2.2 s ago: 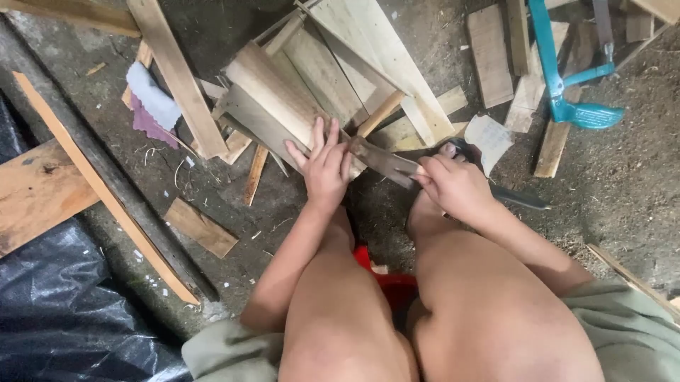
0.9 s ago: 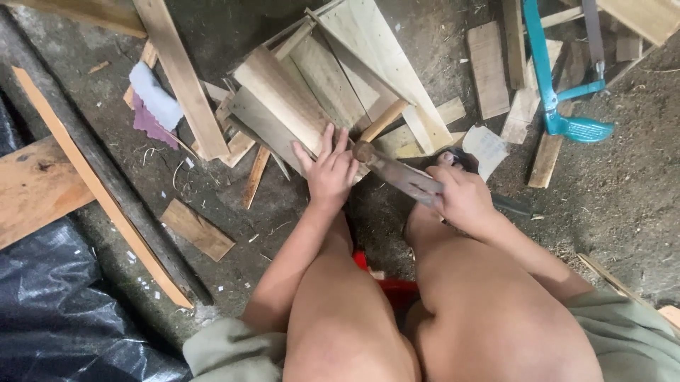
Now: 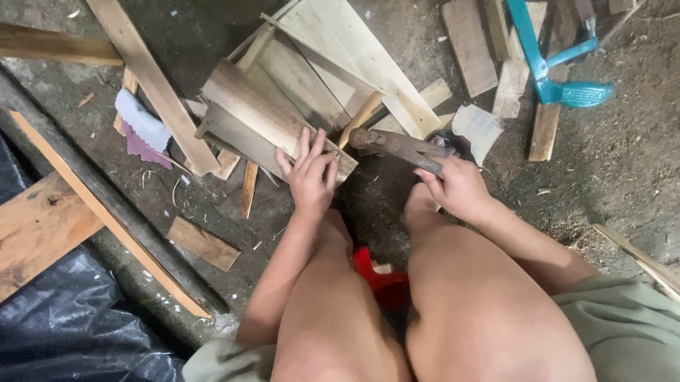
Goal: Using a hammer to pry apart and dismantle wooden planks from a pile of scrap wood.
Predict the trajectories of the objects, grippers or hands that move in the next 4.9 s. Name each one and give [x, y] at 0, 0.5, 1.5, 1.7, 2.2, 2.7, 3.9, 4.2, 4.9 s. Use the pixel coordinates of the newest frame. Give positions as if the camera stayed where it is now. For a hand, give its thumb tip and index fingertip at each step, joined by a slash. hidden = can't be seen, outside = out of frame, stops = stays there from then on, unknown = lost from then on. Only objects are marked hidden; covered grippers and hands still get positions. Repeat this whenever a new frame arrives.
claw hammer with wooden handle: [402, 149] [400, 150] [396, 153] [395, 152] [397, 153] [399, 150] [410, 139] stops

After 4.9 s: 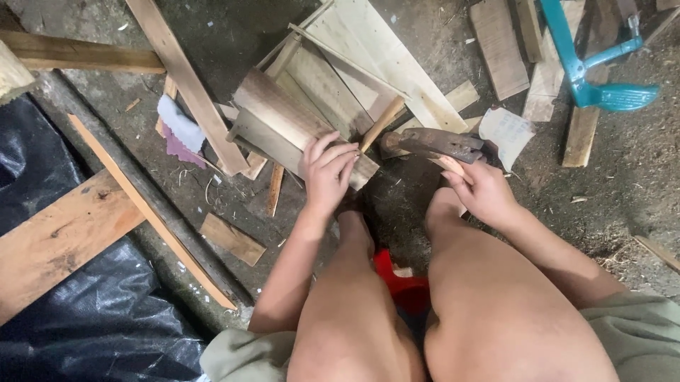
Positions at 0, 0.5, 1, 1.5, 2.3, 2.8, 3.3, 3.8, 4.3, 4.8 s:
claw hammer with wooden handle: [432, 143] [415, 151] [393, 172] [396, 178] [399, 182] [390, 178] [402, 177] [407, 163] [426, 177] [452, 177]
left hand: [355, 154]/[358, 155] [358, 158]/[359, 157] [353, 160]/[356, 159] [355, 161]/[355, 159] [359, 161]/[355, 162] [359, 164]/[352, 163] [360, 161]/[357, 162] [360, 161]/[359, 162] [372, 185]/[332, 126] [373, 185]/[334, 121]
right hand: [452, 176]/[455, 168] [433, 177]/[439, 169] [429, 181]/[430, 172] [433, 183]/[431, 172] [438, 187]/[436, 176] [432, 184]/[431, 178] [441, 187]/[437, 172] [441, 177]/[442, 165] [444, 190]/[447, 169] [442, 193]/[448, 174]

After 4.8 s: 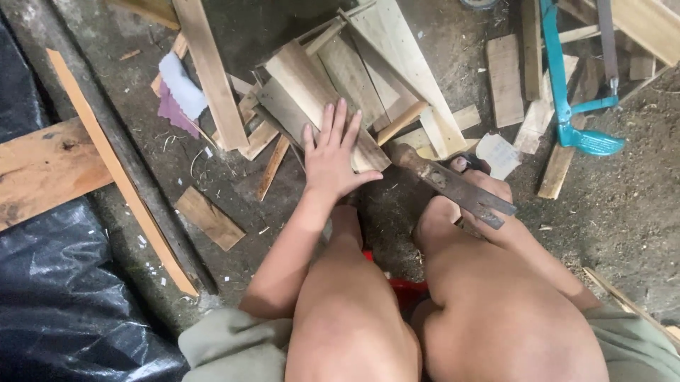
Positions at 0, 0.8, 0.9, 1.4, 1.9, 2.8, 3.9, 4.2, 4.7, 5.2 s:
claw hammer with wooden handle: [452, 186] [430, 169] [463, 191] [465, 193] [420, 182] [443, 131] [442, 131] [440, 135] [435, 136] [434, 137]
left hand: [386, 177]/[361, 110] [382, 180]/[359, 113] [382, 180]/[358, 111] [381, 178]/[358, 108] [379, 177]/[358, 108] [385, 156]/[364, 143] [383, 153]/[369, 151] [380, 180]/[377, 112] [366, 180]/[372, 124] [364, 179]/[372, 125]
right hand: [441, 198]/[447, 183] [451, 185]/[450, 169] [458, 189]/[460, 180] [436, 186]/[437, 165] [442, 190]/[444, 172] [446, 164]/[447, 152] [448, 160]/[450, 153] [445, 164]/[448, 159] [439, 162]/[445, 157] [439, 162]/[443, 159]

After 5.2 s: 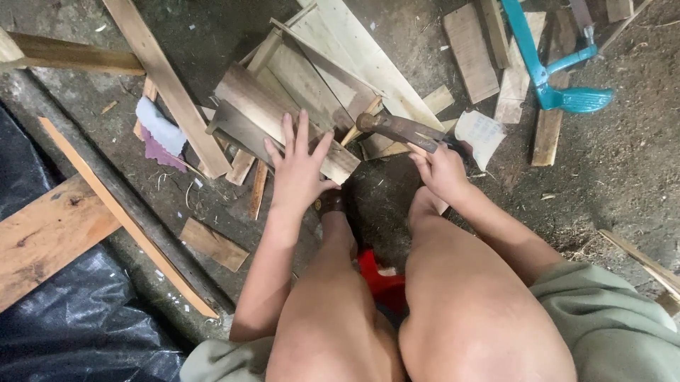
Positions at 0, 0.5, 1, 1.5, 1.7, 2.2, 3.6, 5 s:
left hand: [336, 188]/[331, 133] [336, 183]/[331, 129] [326, 176]/[332, 127] [321, 148]/[335, 129] [323, 148]/[335, 128] [319, 162]/[337, 139] [309, 175]/[329, 141] [334, 181]/[321, 125]

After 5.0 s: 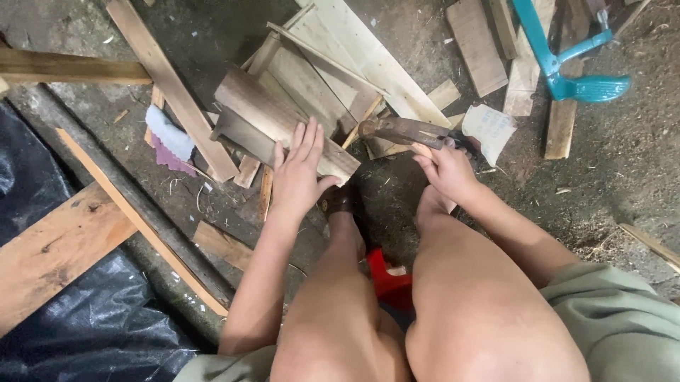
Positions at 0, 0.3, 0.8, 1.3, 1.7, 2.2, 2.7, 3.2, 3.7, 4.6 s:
claw hammer with wooden handle: [405, 132] [406, 130] [391, 146] [400, 116] [407, 143] [401, 154] [417, 138] [420, 133] [419, 129] [378, 157]
left hand: [338, 183]/[322, 127] [340, 188]/[323, 129] [340, 190]/[307, 124] [337, 166]/[327, 143] [339, 163]/[331, 150] [334, 156]/[327, 156] [332, 158]/[334, 137] [332, 158]/[336, 130] [338, 158]/[340, 121] [342, 157]/[312, 125]
right hand: [419, 158]/[422, 148] [421, 157]/[415, 146] [413, 165]/[426, 162] [418, 148]/[412, 135] [426, 167]/[421, 155] [415, 178]/[418, 168] [430, 167]/[432, 161] [436, 165]/[440, 160] [433, 163]/[437, 161] [409, 169]/[418, 164]

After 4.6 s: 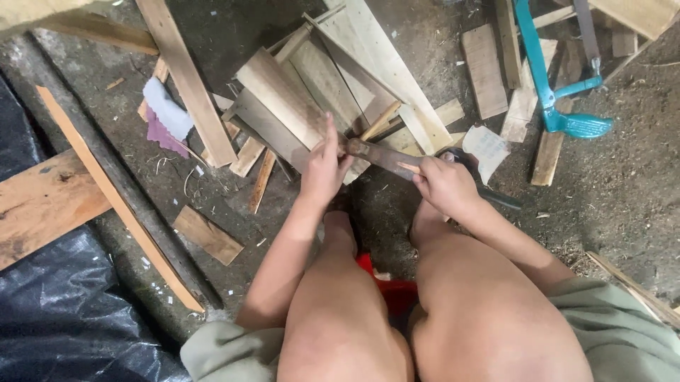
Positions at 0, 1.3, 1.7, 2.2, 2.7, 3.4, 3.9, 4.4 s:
claw hammer with wooden handle: [387, 159] [421, 169] [441, 192] [450, 170] [423, 171] [420, 126] [428, 121] [423, 132]
left hand: [351, 155]/[331, 117] [351, 178]/[322, 107] [352, 181]/[323, 110] [350, 183]/[321, 110] [349, 185]/[321, 111] [344, 159]/[346, 138] [348, 148]/[347, 146] [350, 149]/[345, 148]
right hand: [415, 174]/[424, 170] [441, 171]/[443, 161] [440, 186]/[439, 173] [445, 181]/[448, 169] [427, 163]/[434, 166] [427, 157]/[429, 146] [432, 157]/[437, 156] [429, 164]/[432, 156]

